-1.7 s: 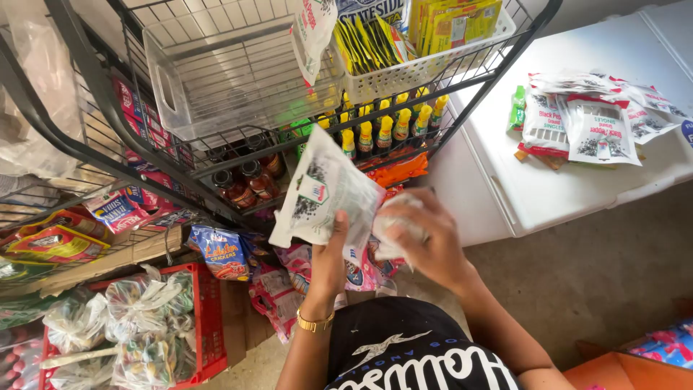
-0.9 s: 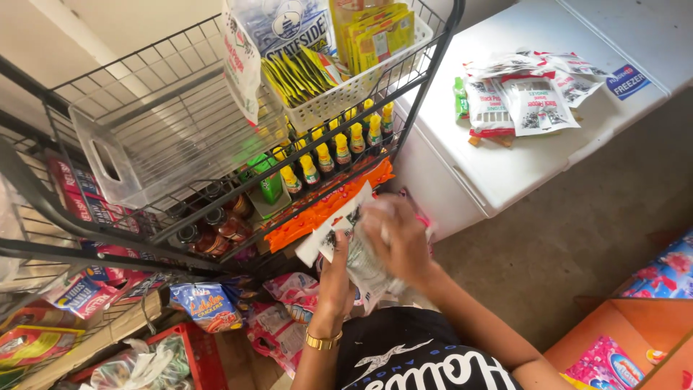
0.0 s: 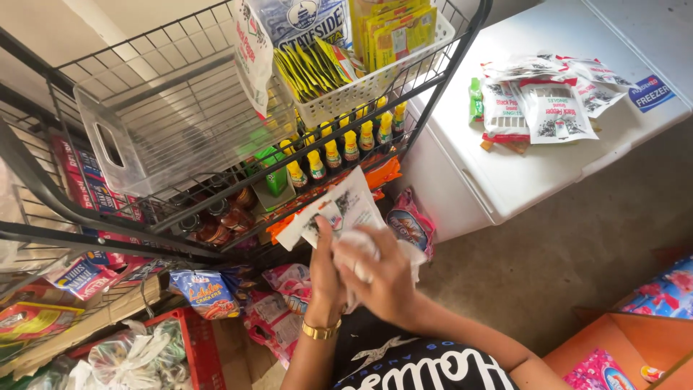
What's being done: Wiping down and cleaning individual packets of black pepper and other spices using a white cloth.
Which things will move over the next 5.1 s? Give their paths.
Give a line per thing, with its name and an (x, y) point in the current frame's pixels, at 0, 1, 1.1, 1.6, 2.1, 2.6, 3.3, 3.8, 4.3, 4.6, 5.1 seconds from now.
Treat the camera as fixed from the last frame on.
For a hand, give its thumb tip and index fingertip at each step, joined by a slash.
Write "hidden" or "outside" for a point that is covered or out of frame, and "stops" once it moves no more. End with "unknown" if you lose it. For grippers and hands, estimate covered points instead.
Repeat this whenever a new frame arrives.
white black pepper packet: (344, 217) (357, 221) (354, 224) (314, 199) (306, 210) (321, 210) (324, 219) (335, 255) (361, 247) (356, 261) (354, 221)
white cloth: (366, 251) (425, 265) (418, 266) (355, 245) (355, 291) (340, 263) (399, 261) (401, 248) (396, 224) (371, 212) (351, 243)
left hand: (318, 239)/(351, 236) (349, 256)/(342, 227) (352, 259)/(352, 239) (307, 228)/(327, 215) (296, 239)/(316, 225) (283, 232)/(314, 215) (282, 232)/(313, 213) (291, 267)/(280, 198) (349, 251)/(351, 226) (339, 243)/(356, 224) (325, 247)/(332, 232)
right hand: (340, 264)/(339, 243) (393, 246)/(384, 237) (393, 243)/(385, 231) (331, 255)/(334, 232) (332, 280)/(329, 264) (318, 279)/(311, 255) (381, 242)/(382, 213) (387, 242)/(383, 234) (380, 227)/(399, 190) (362, 217)/(366, 201) (328, 251)/(328, 228)

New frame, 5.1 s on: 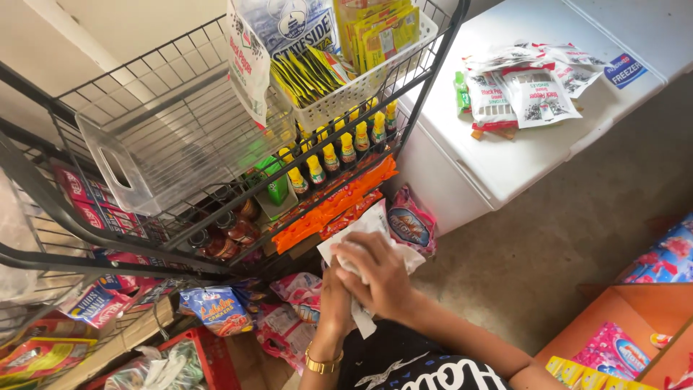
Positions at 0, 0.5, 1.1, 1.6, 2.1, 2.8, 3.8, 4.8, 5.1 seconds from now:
white black pepper packet: (363, 236) (365, 270) (363, 276) (354, 275) (367, 269) (364, 270) (361, 222) (202, 113) (248, 97)
white cloth: (363, 260) (385, 226) (406, 221) (417, 204) (397, 224) (405, 211) (417, 281) (413, 304) (417, 305)
left hand: (336, 264)/(340, 248) (349, 245)/(367, 249) (354, 247)/(372, 249) (332, 243)/(358, 236) (351, 244)/(371, 247) (336, 233)/(366, 218) (293, 214)/(327, 166) (135, 60)/(159, 56) (223, 55)/(227, 45)
right hand: (340, 269)/(338, 246) (378, 226)/(386, 208) (392, 219)/(399, 198) (408, 194)/(417, 178) (384, 219)/(393, 199) (394, 200)/(401, 181) (404, 244)/(386, 241) (402, 259)/(388, 273) (408, 258)/(393, 269)

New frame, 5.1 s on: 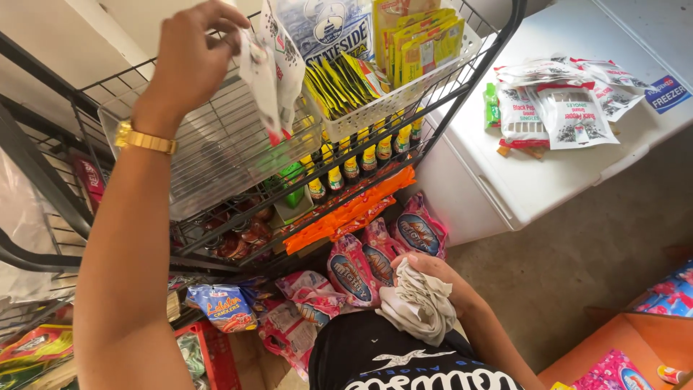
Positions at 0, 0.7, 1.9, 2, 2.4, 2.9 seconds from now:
white black pepper packet: (260, 81) (265, 105) (188, 112) (189, 113) (188, 105) (186, 91)
left hand: (236, 35)/(241, 25) (266, 44)/(293, 31) (163, 86)/(140, 59) (163, 90)/(139, 60) (135, 79)/(138, 67) (166, 103)/(140, 84)

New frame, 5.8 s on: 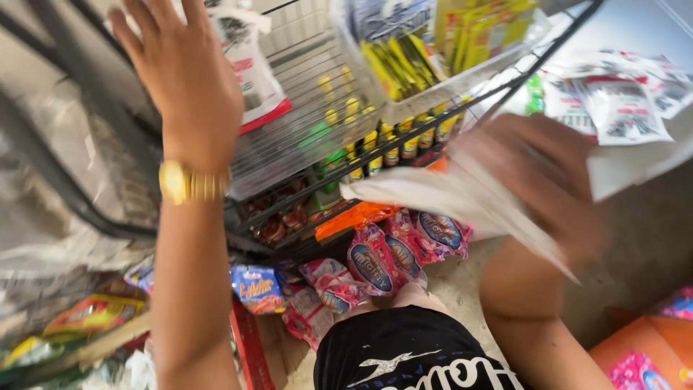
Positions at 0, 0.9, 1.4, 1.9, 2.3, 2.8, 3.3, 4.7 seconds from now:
white cloth: (466, 200) (680, 220) outside (624, 197) (526, 266) (418, 210) (398, 239) (430, 250)
white black pepper packet: (585, 65) (585, 65) outside (681, 31) (495, 210) (392, 220) (402, 223) (403, 223)
left hand: (203, 46)/outside (557, 75)/(556, 72) (533, 61)/(534, 62) (600, 124)/(583, 128) (460, 242)/(452, 212) (411, 265)/(399, 240) (405, 274)/(397, 247) (376, 243)/(395, 236)

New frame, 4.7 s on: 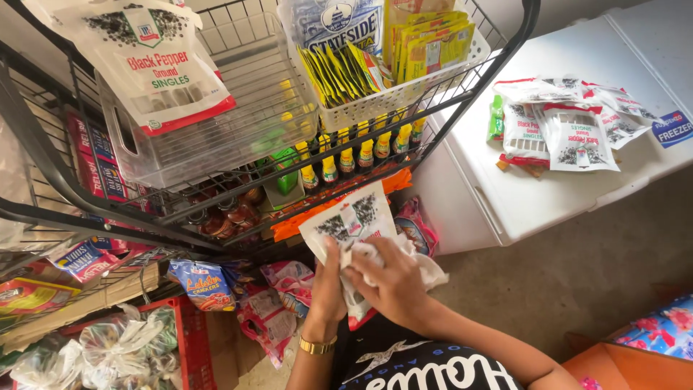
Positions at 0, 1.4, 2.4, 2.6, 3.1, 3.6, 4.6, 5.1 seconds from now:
white cloth: (379, 263) (412, 279) (402, 252) (427, 229) (451, 241) (456, 224) (416, 249) (464, 215)
white black pepper packet: (352, 233) (355, 220) (355, 220) (363, 226) (392, 243) (396, 247) (397, 231) (393, 249)
left hand: (332, 250)/(353, 246) (377, 247)/(367, 218) (374, 246)/(370, 226) (384, 253)/(375, 228) (369, 281)/(371, 239) (391, 250)/(389, 236) (380, 253)/(377, 236) (376, 254)/(370, 235)
right hand: (350, 272)/(351, 257) (409, 237)/(401, 229) (379, 255)/(386, 240) (421, 205)/(427, 197) (425, 230)/(423, 212) (438, 208)/(442, 199) (374, 244)/(378, 230) (473, 186)/(463, 188)

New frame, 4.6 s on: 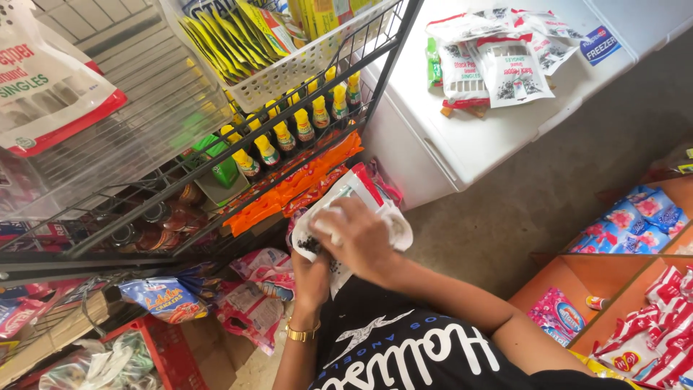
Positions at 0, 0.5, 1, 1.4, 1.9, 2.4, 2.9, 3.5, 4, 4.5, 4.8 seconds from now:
white cloth: (363, 225) (405, 179) (402, 190) (400, 200) (327, 231) (353, 217) (336, 232) (363, 248) (390, 196) (384, 234) (386, 209)
white black pepper packet: (341, 211) (341, 231) (351, 223) (311, 218) (322, 202) (327, 219) (328, 197) (297, 195) (307, 209) (302, 217) (297, 216)
left hand: (332, 236)/(325, 219) (327, 239)/(317, 220) (283, 228)/(292, 223) (307, 236)/(315, 215) (347, 254)/(342, 228) (344, 258)/(337, 225) (302, 220)/(324, 211) (297, 217)/(292, 195) (318, 233)/(307, 208) (310, 241)/(297, 211) (305, 239)/(291, 213)
right hand: (319, 231)/(319, 216) (407, 147)/(399, 151) (384, 213)/(379, 202) (357, 243)/(364, 243) (327, 246)/(322, 219) (347, 218)/(341, 208) (320, 240)/(312, 227) (349, 264)/(345, 255) (387, 202)/(386, 190) (369, 226)/(368, 217) (385, 214)/(384, 204)

